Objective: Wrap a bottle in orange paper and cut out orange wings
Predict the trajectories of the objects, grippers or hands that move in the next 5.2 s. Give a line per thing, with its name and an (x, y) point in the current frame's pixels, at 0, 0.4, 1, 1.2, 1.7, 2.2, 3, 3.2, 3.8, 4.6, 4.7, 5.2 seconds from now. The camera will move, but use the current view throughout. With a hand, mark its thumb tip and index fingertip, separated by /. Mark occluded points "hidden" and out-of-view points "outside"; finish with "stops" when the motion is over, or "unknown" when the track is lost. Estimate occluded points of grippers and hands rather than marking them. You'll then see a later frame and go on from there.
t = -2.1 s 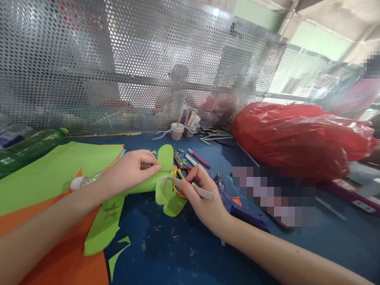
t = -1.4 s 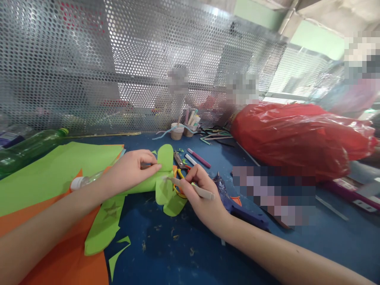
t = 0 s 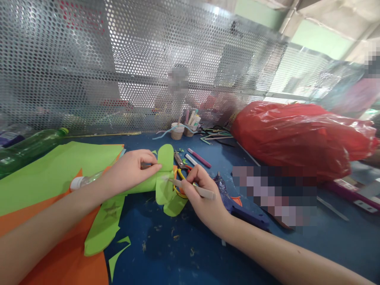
grey marker pen: (191, 188) (192, 187) (191, 187) (191, 188) (191, 187) (191, 188) (201, 183) (193, 191) (191, 189) (192, 189) (192, 189) (192, 205)
right hand: (181, 179)/(191, 185) (183, 178)/(192, 185) (182, 179)/(191, 185) (182, 179)/(192, 185) (182, 179)/(192, 185) (182, 179)/(192, 185) (190, 169)/(195, 180) (180, 181)/(188, 185) (177, 179)/(188, 185) (179, 178)/(190, 185) (179, 179)/(190, 185) (177, 195)/(185, 201)

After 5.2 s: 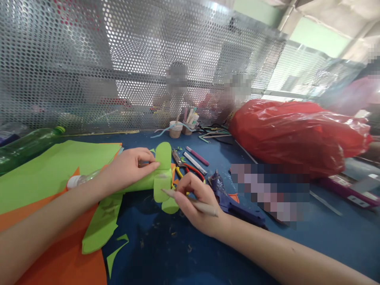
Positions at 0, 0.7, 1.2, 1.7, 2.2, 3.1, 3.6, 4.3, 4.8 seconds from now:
grey marker pen: (189, 202) (185, 207) (186, 194) stops
right hand: (175, 193)/(183, 198) (174, 198)/(180, 203) (173, 185)/(183, 189) stops

